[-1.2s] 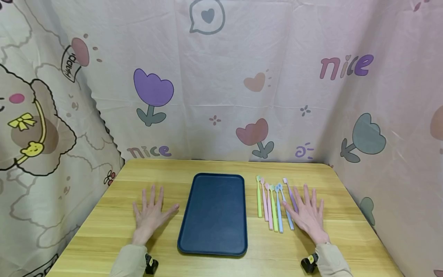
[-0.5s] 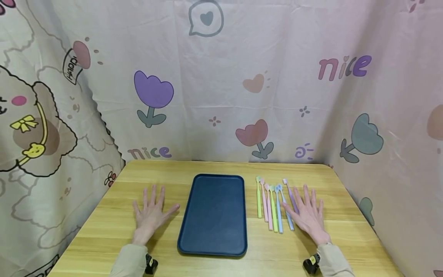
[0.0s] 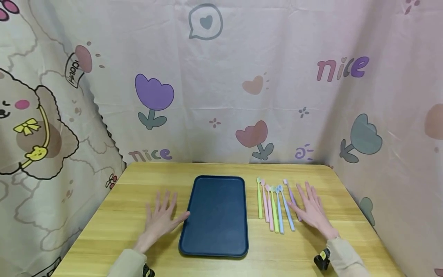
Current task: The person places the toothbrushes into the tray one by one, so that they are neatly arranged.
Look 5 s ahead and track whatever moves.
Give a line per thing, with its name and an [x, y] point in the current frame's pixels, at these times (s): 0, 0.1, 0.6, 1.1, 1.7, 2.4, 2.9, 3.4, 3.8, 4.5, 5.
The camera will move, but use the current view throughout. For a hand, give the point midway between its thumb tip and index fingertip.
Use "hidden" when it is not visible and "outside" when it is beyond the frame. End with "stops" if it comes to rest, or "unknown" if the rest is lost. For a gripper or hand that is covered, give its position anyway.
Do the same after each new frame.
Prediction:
purple toothbrush: [293, 200] [293, 200] [293, 200] [293, 200] [292, 200] [292, 200] [293, 195] [279, 194] [261, 194] [237, 198] [227, 200]
left hand: [176, 205] [178, 206] [183, 217] [185, 223] stops
right hand: [292, 195] [292, 195] [293, 198] [293, 199] [290, 199] [291, 199] [291, 196] [276, 195] [257, 194] [232, 198] [221, 200]

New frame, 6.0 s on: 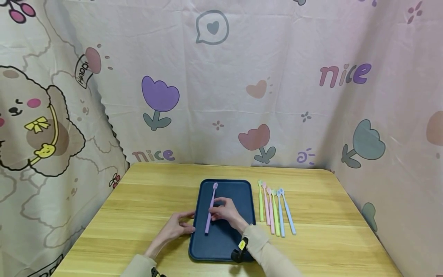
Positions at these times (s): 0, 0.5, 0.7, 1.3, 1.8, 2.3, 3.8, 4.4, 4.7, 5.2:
right hand: [205, 207] [202, 211] [203, 213] [199, 216] stops

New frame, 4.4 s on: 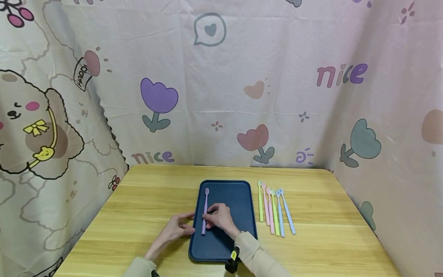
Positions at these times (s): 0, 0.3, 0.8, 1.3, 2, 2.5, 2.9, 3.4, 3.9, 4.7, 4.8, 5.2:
right hand: [199, 217] [199, 217] [199, 217] [199, 218] [210, 214] [254, 210] [289, 210] [288, 213] stops

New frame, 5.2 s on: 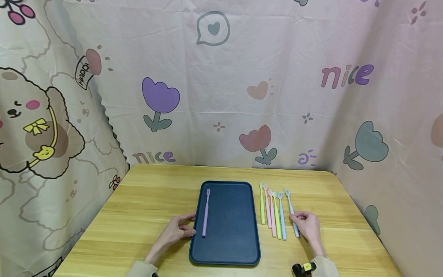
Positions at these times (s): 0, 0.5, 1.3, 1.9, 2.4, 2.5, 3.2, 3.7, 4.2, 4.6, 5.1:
light blue toothbrush: [293, 214] [293, 213] [284, 212] [267, 211] [253, 210] [251, 210] [235, 211] [226, 212] [220, 214] [217, 214] [214, 214]
right hand: [290, 219] [290, 218] [279, 218] [261, 218] [247, 216] [245, 215] [229, 216] [220, 218] [213, 219] [210, 220] [208, 220]

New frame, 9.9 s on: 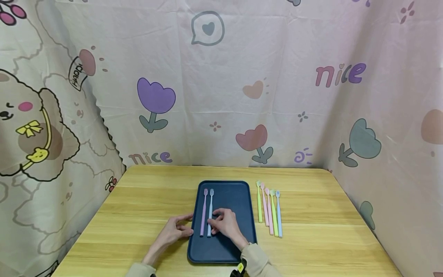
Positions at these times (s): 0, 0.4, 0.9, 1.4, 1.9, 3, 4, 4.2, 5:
right hand: [204, 220] [204, 220] [205, 218] [221, 214] [266, 206] [279, 214] stops

